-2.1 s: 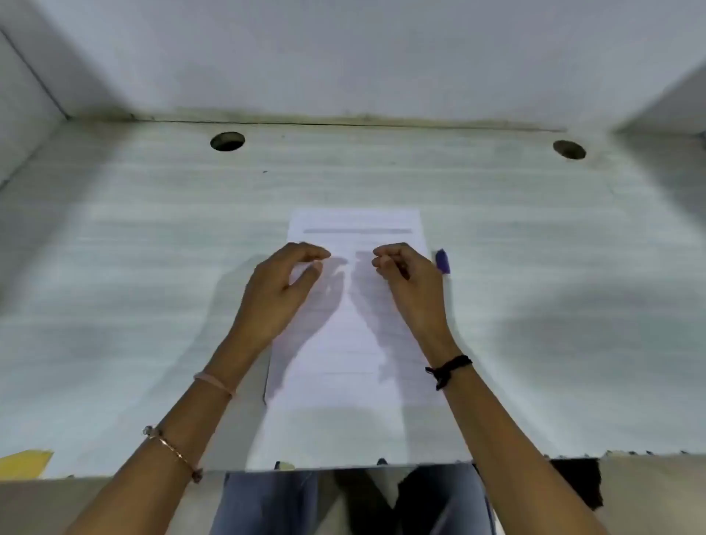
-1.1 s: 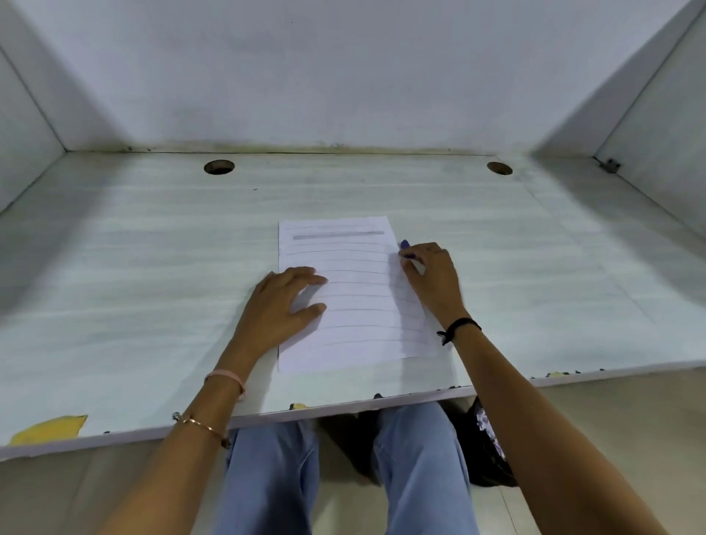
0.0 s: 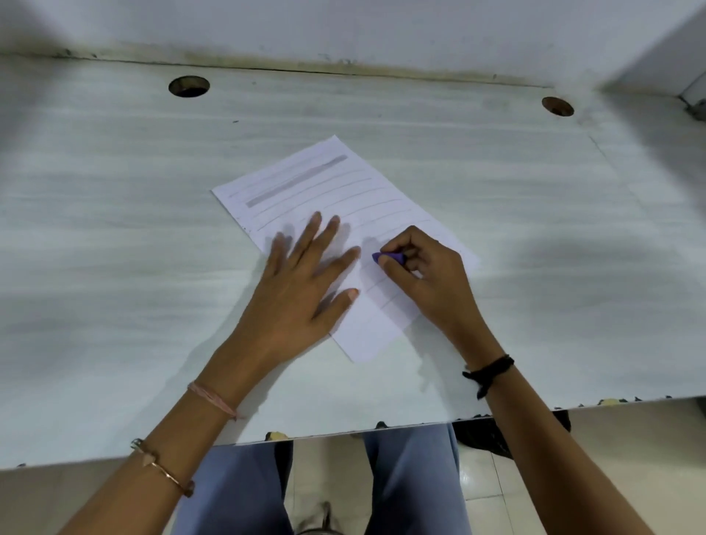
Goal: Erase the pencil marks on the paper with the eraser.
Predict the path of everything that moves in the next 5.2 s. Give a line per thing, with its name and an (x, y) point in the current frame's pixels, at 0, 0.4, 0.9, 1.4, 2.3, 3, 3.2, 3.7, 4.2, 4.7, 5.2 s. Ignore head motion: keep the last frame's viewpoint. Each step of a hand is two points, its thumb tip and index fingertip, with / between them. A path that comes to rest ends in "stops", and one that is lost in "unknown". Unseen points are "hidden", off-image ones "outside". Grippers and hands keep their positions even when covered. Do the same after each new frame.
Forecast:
small purple eraser: (388, 258) (388, 308) (374, 338) (375, 335) (384, 321) (403, 296) (409, 289) (376, 328) (396, 300) (423, 277) (409, 288)
left hand: (353, 288)/(355, 246) (346, 289)/(365, 252) stops
right hand: (383, 260)/(387, 258) (381, 312)/(379, 307) (368, 341)/(368, 337) (366, 335)/(366, 331) (376, 326)/(375, 322) (392, 299)/(392, 295) (398, 293)/(398, 289) (367, 336)/(366, 330) (389, 302)/(389, 299) (413, 277)/(414, 277) (400, 293)/(402, 289)

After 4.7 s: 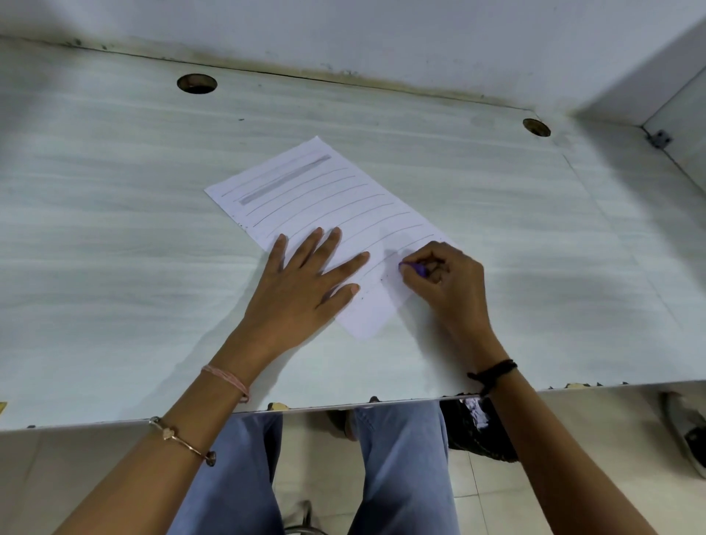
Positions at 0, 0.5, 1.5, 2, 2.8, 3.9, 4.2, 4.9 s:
white paper sheet with pencil lines: (330, 228) (330, 229) (314, 256) (314, 255) (313, 255) (313, 256) (312, 256) (312, 247)
small purple eraser: (415, 269) (402, 279) (415, 288) (413, 283) (420, 276) (447, 258) (436, 262) (364, 301)
left hand: (352, 283)/(364, 247) (351, 284)/(364, 247) (379, 274)/(398, 248) (377, 273)/(399, 245) (379, 274)/(399, 245) (377, 274)/(399, 245) (365, 267)/(387, 243) (332, 277)/(349, 244)
right hand: (405, 269)/(407, 269) (393, 283)/(395, 279) (409, 293)/(408, 285) (408, 287)/(404, 278) (414, 281)/(410, 274) (438, 262)/(438, 257) (428, 265)/(429, 261) (360, 307)/(357, 298)

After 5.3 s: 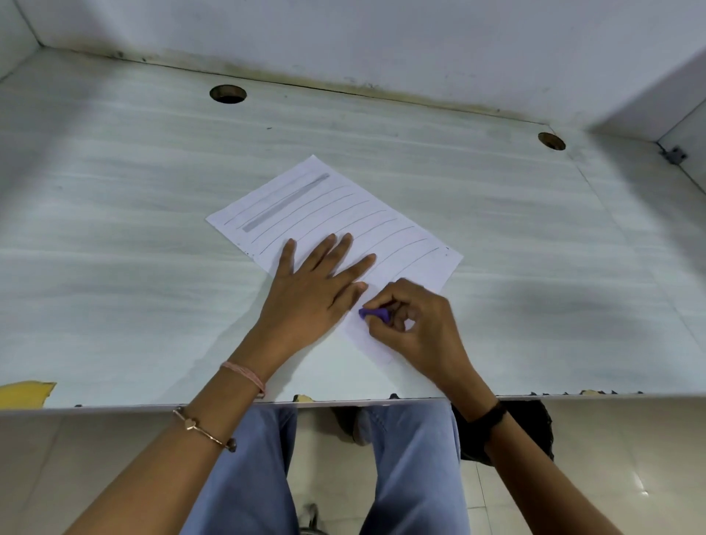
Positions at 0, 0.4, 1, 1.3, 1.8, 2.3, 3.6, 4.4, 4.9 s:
small purple eraser: (376, 314) (367, 331) (371, 325) (375, 313) (375, 333) (373, 327) (395, 285) (399, 281) (392, 288)
right hand: (369, 321)/(367, 312) (363, 332)/(360, 323) (367, 330)/(364, 322) (369, 321)/(367, 312) (371, 339)/(367, 332) (369, 335)/(365, 327) (389, 293)/(387, 287) (392, 291)/(391, 286) (388, 294)/(386, 290)

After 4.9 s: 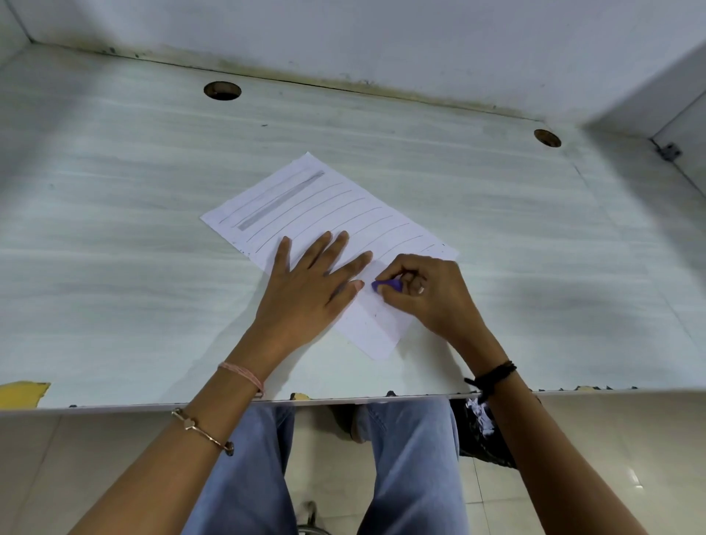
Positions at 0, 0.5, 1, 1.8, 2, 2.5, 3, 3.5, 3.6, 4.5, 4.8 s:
small purple eraser: (388, 286) (389, 285) (387, 283) (392, 281) (414, 261) (410, 266) (417, 271) stops
left hand: (354, 279)/(366, 244) (354, 279)/(367, 244) (355, 279)/(367, 245) (355, 280)/(368, 246) (355, 280)/(368, 244) (355, 279)/(368, 245) (354, 286)/(365, 253) (389, 254)/(406, 234) stops
right hand: (385, 292)/(382, 288) (388, 292)/(384, 287) (387, 289)/(384, 286) (394, 289)/(389, 283) (406, 269)/(402, 266) (405, 274)/(401, 269) (412, 274)/(410, 271) (411, 281)/(409, 275) (416, 286)/(411, 276) (407, 281)/(401, 271) (411, 279)/(406, 269)

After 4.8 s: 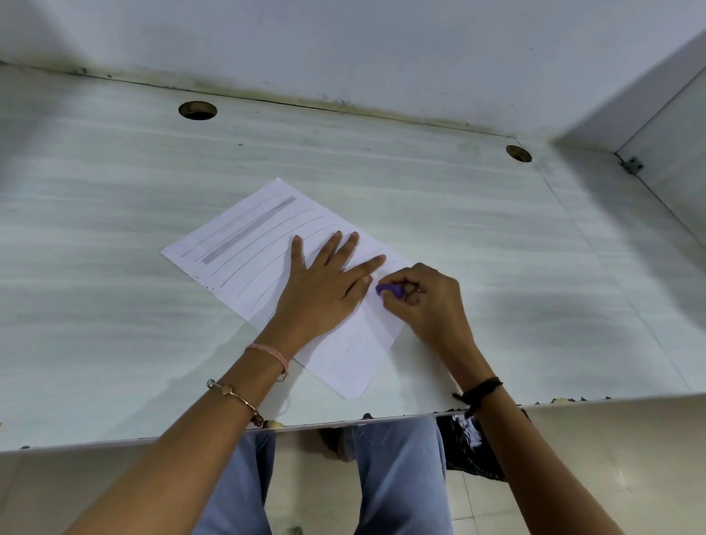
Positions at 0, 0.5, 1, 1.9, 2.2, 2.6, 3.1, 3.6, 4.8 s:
small purple eraser: (390, 290) (403, 279) (426, 264) (429, 263) (430, 264) (417, 269) (396, 284) (367, 287) (324, 343)
left hand: (365, 273)/(382, 247) (366, 272)/(382, 247) (366, 274)/(382, 247) (365, 272)/(383, 247) (365, 272)/(383, 249) (365, 271)/(378, 245) (358, 270)/(375, 243) (317, 258)/(340, 245) (315, 291)/(325, 256)
right hand: (387, 296)/(382, 287) (396, 284)/(393, 277) (417, 269)/(415, 262) (420, 268)/(418, 263) (424, 267)/(421, 263) (406, 273)/(405, 269) (387, 289)/(385, 286) (363, 288)/(355, 284) (318, 347)/(312, 339)

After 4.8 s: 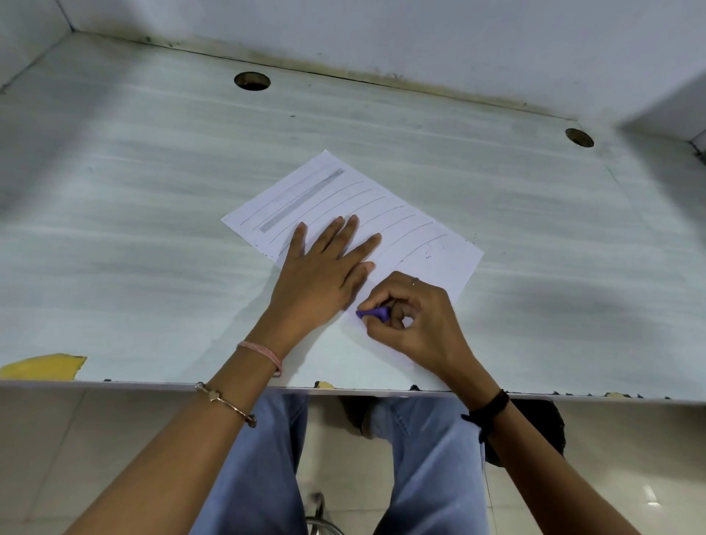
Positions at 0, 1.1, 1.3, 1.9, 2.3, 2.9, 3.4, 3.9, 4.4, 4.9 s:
white paper sheet with pencil lines: (356, 249) (357, 252) (358, 251) (358, 251) (358, 252) (359, 251) (359, 251) (359, 251) (357, 265) (354, 270)
small purple eraser: (375, 313) (382, 302) (396, 284) (393, 287) (389, 289) (403, 275) (395, 283) (396, 282) (419, 272) (425, 276)
left hand: (367, 262)/(376, 230) (372, 265)/(380, 230) (373, 262)/(379, 229) (373, 262)/(379, 229) (371, 265)/(380, 230) (369, 265)/(380, 229) (369, 263)/(380, 228) (369, 263)/(380, 230) (368, 256)/(379, 238) (402, 252)/(416, 227)
right hand: (368, 317)/(363, 308) (376, 308)/(372, 299) (386, 289)/(385, 283) (383, 294)/(381, 286) (382, 299)/(379, 288) (395, 283)/(393, 273) (389, 290)/(387, 282) (395, 291)/(390, 282) (413, 279)/(412, 272) (419, 282)/(419, 276)

